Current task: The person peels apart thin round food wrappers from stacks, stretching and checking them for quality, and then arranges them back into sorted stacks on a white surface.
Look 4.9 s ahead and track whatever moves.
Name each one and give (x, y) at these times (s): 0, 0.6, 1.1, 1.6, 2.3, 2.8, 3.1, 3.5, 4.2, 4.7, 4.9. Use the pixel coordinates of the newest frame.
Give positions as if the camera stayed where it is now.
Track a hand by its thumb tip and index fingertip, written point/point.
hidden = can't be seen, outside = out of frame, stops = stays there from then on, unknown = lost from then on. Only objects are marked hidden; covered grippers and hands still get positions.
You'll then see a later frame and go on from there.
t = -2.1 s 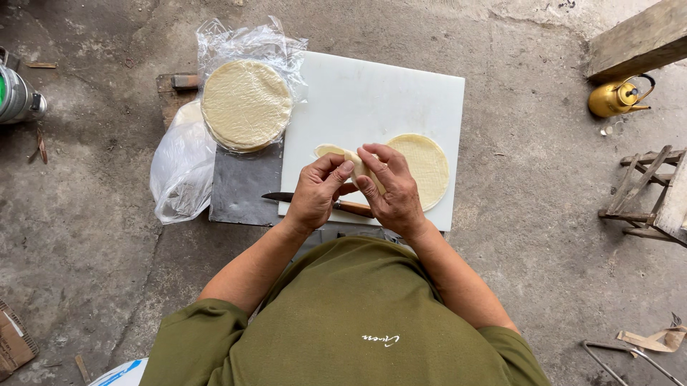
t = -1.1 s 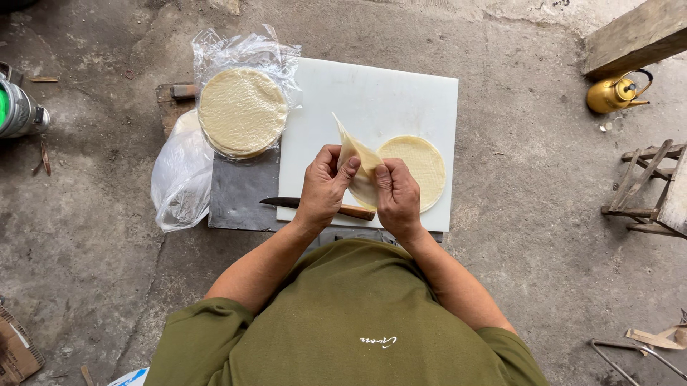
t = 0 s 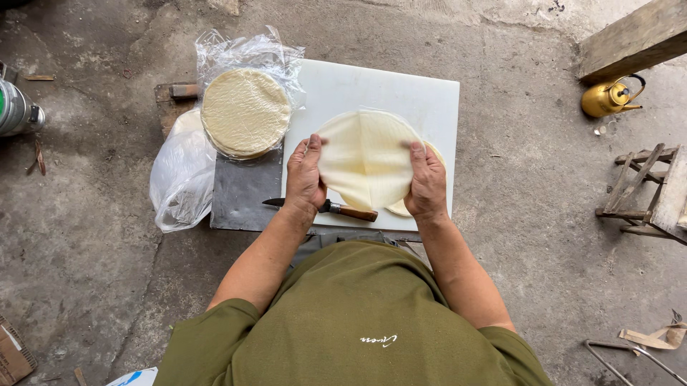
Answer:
thin round pale wrapper: (343, 159) (279, 174) (206, 168) (398, 186) (408, 178) stops
thin round pale wrapper: (388, 159) (373, 154) (315, 127) (313, 135) stops
thin round pale wrapper: (388, 159) (373, 154) (315, 127) (313, 135) stops
left hand: (313, 137)/(321, 142) (233, 158)/(242, 159) (224, 166)/(238, 165) (382, 163)/(383, 158) (363, 169)/(354, 152) (361, 176)/(352, 163) (362, 177)/(353, 163) (362, 179)/(354, 164) (366, 185)/(352, 166) (363, 180)/(353, 164) (362, 180)/(353, 164)
right hand: (418, 144)/(403, 142) (417, 126)/(405, 124) (306, 163)/(310, 143) (411, 191)/(406, 187) (418, 176)/(428, 166) (419, 172)/(431, 159) (418, 171)/(431, 158) (419, 168)/(431, 155) (418, 161)/(430, 145) (427, 170)/(439, 150) (426, 170)/(438, 151)

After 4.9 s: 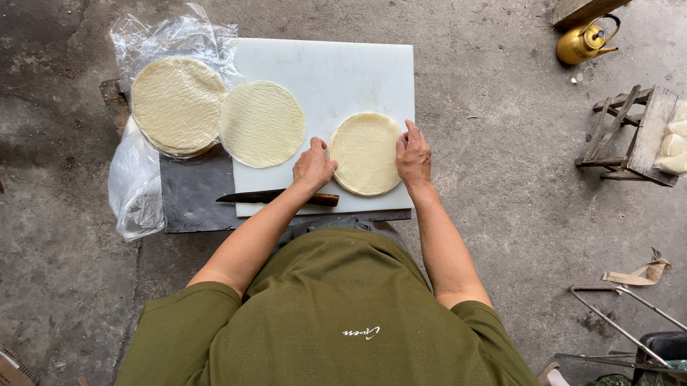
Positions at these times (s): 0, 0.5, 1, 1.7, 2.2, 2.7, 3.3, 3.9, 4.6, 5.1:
thin round pale wrapper: (262, 124) (262, 124) (274, 128) (284, 153) (268, 169) (279, 180) (289, 180) (290, 177) (277, 173) (290, 199)
thin round pale wrapper: (262, 124) (262, 124) (274, 128) (284, 153) (266, 169) (277, 180) (287, 180) (288, 178) (274, 171) (288, 200)
left hand: (334, 164)/(322, 148) (325, 152)/(311, 138) (262, 119)/(255, 119) (249, 146)/(242, 129) (296, 172)/(299, 144) (271, 169)/(305, 147) (309, 181)/(310, 153) (309, 183)/(311, 164) (307, 178)/(303, 177) (304, 179)/(303, 177)
right hand: (400, 142)/(409, 121) (360, 161)/(368, 132) (360, 154)/(368, 135) (323, 144)/(318, 135) (305, 177)/(300, 162) (296, 193)/(306, 166) (321, 171)/(311, 163) (315, 178)/(311, 174) (312, 178)/(313, 169) (307, 180)/(313, 177)

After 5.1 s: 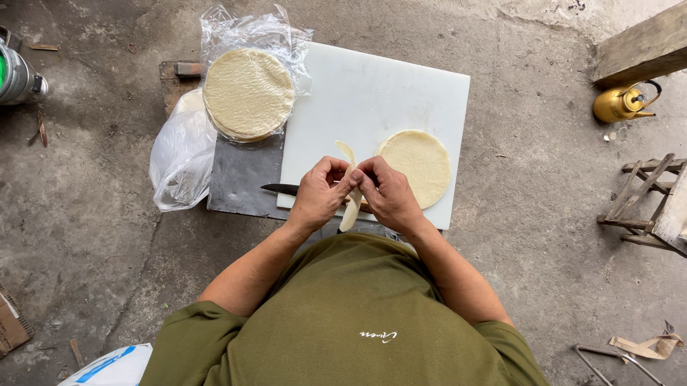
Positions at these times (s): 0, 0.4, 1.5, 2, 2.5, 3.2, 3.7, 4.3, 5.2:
thin round pale wrapper: (353, 184) (354, 178) (358, 172) (372, 169) (374, 189) (388, 169) (412, 159) (412, 166) (416, 175)
thin round pale wrapper: (351, 184) (339, 176) (348, 164) (342, 167) (356, 189) (341, 172) (316, 157) (306, 157) (305, 159)
left hand: (353, 174)/(351, 174) (343, 162)/(337, 169) (349, 155)/(350, 156) (335, 158)/(338, 151) (356, 168)/(359, 162) (307, 150)/(315, 154) (281, 133)/(290, 138) (276, 132)/(284, 135) (280, 136)/(285, 142)
right hand: (357, 176)/(361, 175) (370, 164)/(370, 163) (362, 165)/(362, 160) (391, 151)/(387, 153) (376, 153)/(378, 151) (414, 141)/(408, 156) (455, 143)/(442, 151) (377, 188)/(386, 171) (453, 157)/(450, 154)

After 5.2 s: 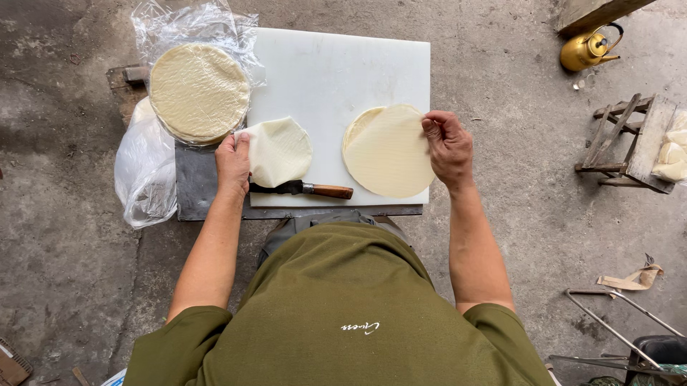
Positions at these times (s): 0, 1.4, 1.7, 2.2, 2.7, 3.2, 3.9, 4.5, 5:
thin round pale wrapper: (391, 151) (382, 145) (382, 147) (391, 139) (405, 126) (390, 145) (393, 144) (388, 147) (388, 147)
thin round pale wrapper: (277, 152) (275, 151) (276, 151) (275, 149) (275, 149) (275, 149) (275, 149) (283, 153) (322, 144)
left hand: (245, 133)/(252, 138) (244, 132)/(250, 138) (246, 130)/(250, 136) (368, 167)/(357, 147) (361, 138)/(369, 131) (345, 155)/(356, 146) (346, 160)/(355, 147) (262, 147)/(236, 128) (306, 162)/(308, 153)
right hand: (426, 126)/(423, 123) (419, 140)/(422, 140) (410, 141)/(420, 141) (419, 129)/(412, 130) (428, 139)/(423, 141) (404, 166)/(403, 175) (403, 167)/(405, 178) (415, 162)/(421, 169) (341, 177)/(348, 133)

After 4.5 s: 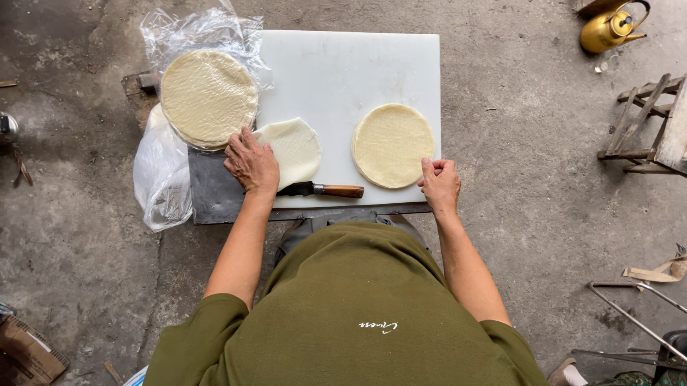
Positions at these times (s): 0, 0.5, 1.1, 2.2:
thin round pale wrapper: (288, 153) (322, 145) (403, 167) (377, 147)
left hand: (269, 147)/(243, 129) (310, 162)/(312, 153) (386, 155)/(387, 151) (341, 140)/(334, 120)
right hand: (424, 159)/(431, 167) (344, 177)/(350, 133) (405, 170)/(415, 165) (406, 142)/(412, 143)

